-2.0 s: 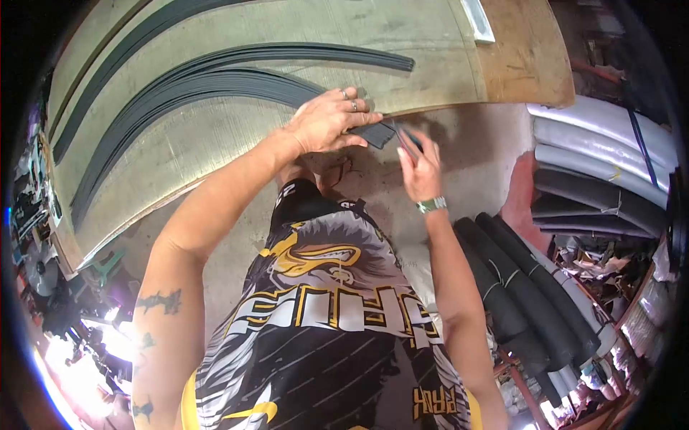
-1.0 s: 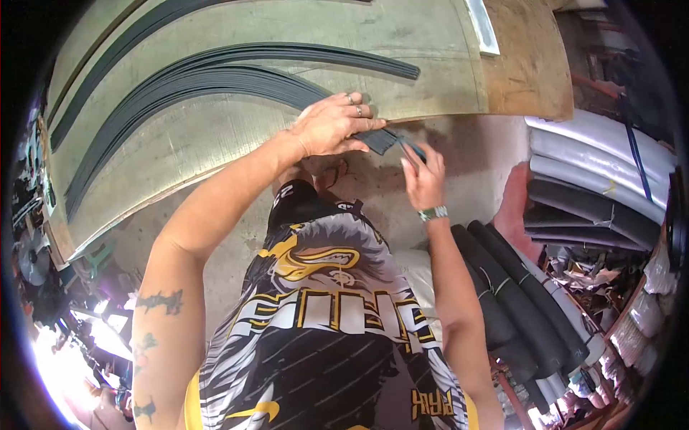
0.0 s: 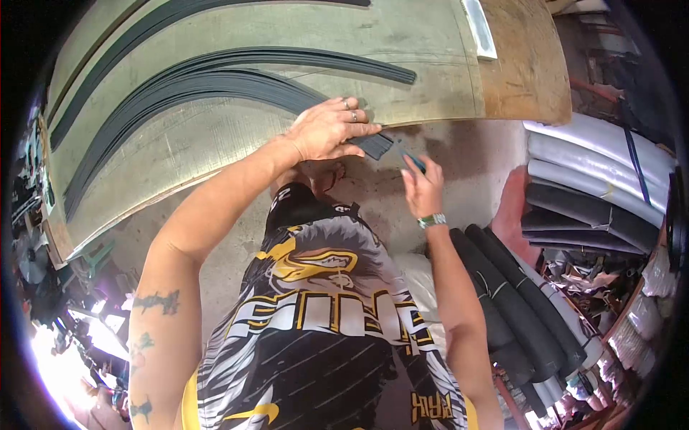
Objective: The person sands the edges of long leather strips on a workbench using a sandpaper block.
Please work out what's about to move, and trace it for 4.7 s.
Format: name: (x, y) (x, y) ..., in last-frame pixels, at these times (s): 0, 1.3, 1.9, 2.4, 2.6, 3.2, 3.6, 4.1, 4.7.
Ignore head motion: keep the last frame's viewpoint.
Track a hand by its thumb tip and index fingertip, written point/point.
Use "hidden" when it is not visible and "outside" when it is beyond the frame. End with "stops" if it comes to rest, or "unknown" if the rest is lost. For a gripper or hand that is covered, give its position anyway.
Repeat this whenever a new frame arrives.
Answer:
red sandpaper block: (412, 160) (389, 159) (405, 157) (408, 144) (410, 168) (400, 153) (376, 170) (415, 237) (376, 261)
bundle of long dark gray leather strips: (202, 83) (243, 82) (222, 82) (215, 83) (207, 84) (210, 83) (216, 81) (221, 85) (207, 74)
left hand: (361, 154)/(380, 126) (363, 155)/(381, 127) (362, 156)/(381, 127) (363, 156)/(381, 128) (361, 156)/(380, 127) (360, 155)/(381, 128) (362, 158)/(379, 126) (375, 128)/(355, 122) (371, 136)/(386, 104)
right hand: (402, 169)/(404, 151) (388, 161)/(393, 146) (398, 161)/(403, 140) (398, 153)/(403, 127) (400, 175)/(404, 156) (390, 160)/(396, 141) (377, 168)/(378, 153) (419, 229)/(421, 225) (379, 257)/(381, 253)

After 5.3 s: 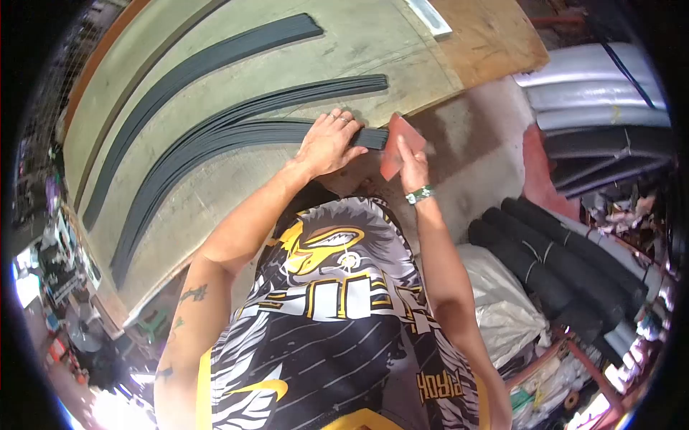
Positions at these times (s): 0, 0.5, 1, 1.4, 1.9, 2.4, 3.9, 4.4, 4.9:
red sandpaper block: (401, 144) (400, 138) (404, 151) (419, 156) (387, 134) (413, 154) (391, 137) (416, 156) (380, 134)
right hand: (399, 137)/(394, 144) (392, 136)/(390, 123) (400, 165)/(398, 148) (411, 163)/(407, 145) (382, 147)/(375, 124) (408, 163)/(402, 145) (389, 151)/(383, 130) (412, 164)/(408, 149) (383, 145)/(376, 124)

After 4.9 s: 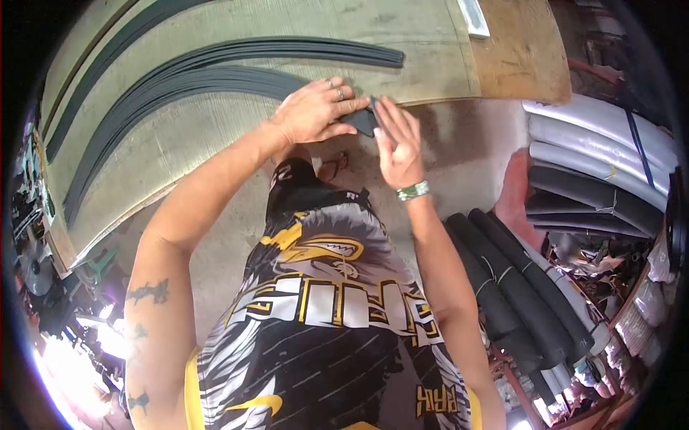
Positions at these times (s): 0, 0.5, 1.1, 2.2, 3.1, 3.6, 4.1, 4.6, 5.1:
red sandpaper block: (380, 117) (402, 144) (397, 147) (403, 133) (398, 140) (393, 113) (402, 143) (395, 125) (388, 141)
bundle of long dark gray leather strips: (191, 81) (184, 82) (187, 81) (175, 86) (177, 83) (184, 83) (176, 86) (192, 81) (208, 77)
right hand: (379, 130)/(379, 104) (396, 151)/(396, 132) (396, 152)/(394, 135) (395, 140)/(397, 121) (392, 145)/(393, 129) (385, 121)/(386, 101) (393, 145)/(394, 128) (386, 129)/(388, 109) (381, 146)/(384, 130)

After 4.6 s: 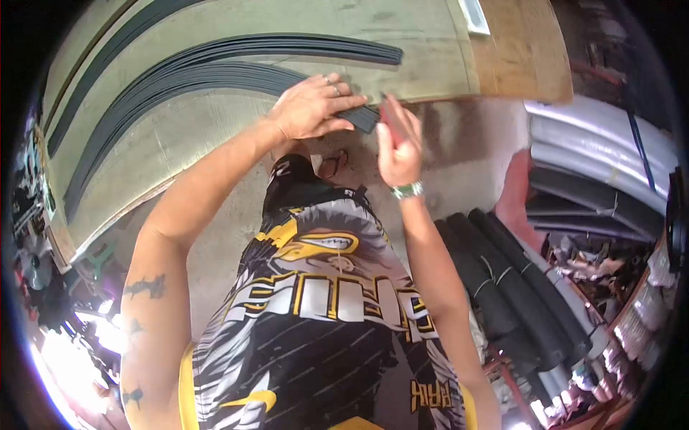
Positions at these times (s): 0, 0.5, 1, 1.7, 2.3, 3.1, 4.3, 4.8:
red sandpaper block: (391, 121) (385, 138) (416, 168) (372, 249) (403, 231) (397, 139) (392, 127) (394, 122)
bundle of long dark gray leather strips: (191, 77) (206, 73) (198, 77) (191, 72) (174, 77) (176, 83) (189, 81) (174, 85)
left hand: (350, 128)/(365, 97) (349, 129)/(365, 99) (356, 118)/(359, 97) (358, 50)/(362, 26) (343, 132)/(357, 95) (345, 128)/(366, 105) (348, 126)/(366, 100) (345, 125)/(359, 98)
right hand: (382, 126)/(384, 106) (378, 143)/(381, 127) (412, 166)/(401, 174) (375, 242)/(368, 246) (409, 224)/(412, 220) (393, 137)/(384, 138) (385, 138)/(388, 116) (385, 132)/(387, 109)

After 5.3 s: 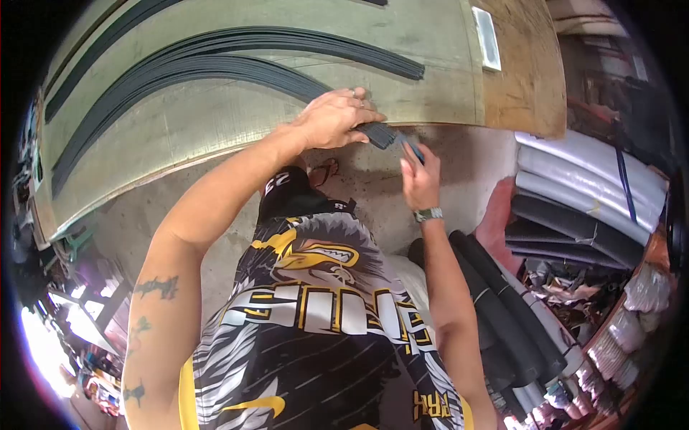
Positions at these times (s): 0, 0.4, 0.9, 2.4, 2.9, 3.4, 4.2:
red sandpaper block: (411, 152) (418, 158) (404, 140) (398, 130) (415, 155) (405, 144) (404, 154)
bundle of long dark gray leather strips: (194, 68) (186, 69) (194, 67) (214, 65) (202, 64) (218, 64) (247, 64)
right hand: (403, 160)/(406, 141) (409, 163)/(413, 146) (397, 155)/(399, 132) (395, 147)/(394, 123) (409, 162)/(409, 146) (401, 154)/(402, 138) (396, 159)/(403, 142)

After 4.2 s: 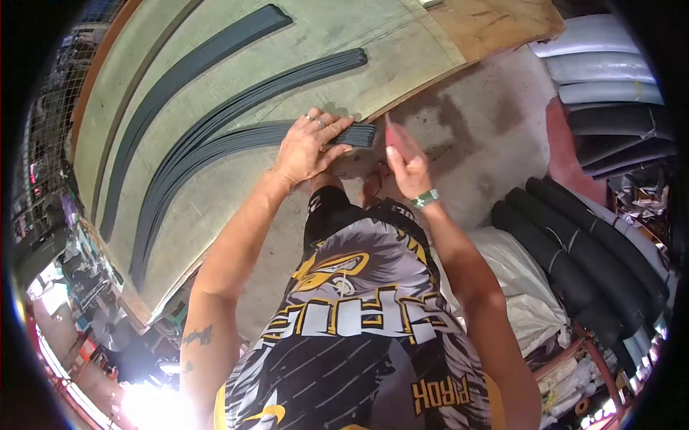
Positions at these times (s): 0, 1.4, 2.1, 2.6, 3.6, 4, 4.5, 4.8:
red sandpaper block: (396, 140) (384, 147) (399, 143) (394, 130) (391, 135) (391, 142) (374, 129) (368, 126)
bundle of long dark gray leather strips: (214, 148) (202, 156) (197, 160) (198, 159) (199, 160) (197, 160) (191, 163) (190, 162)
right hand: (390, 148)/(390, 128) (378, 153)/(376, 134) (395, 151)/(393, 135) (392, 138)/(386, 116) (384, 143)/(380, 124) (388, 149)/(386, 135) (376, 141)/(368, 119) (374, 143)/(363, 118)

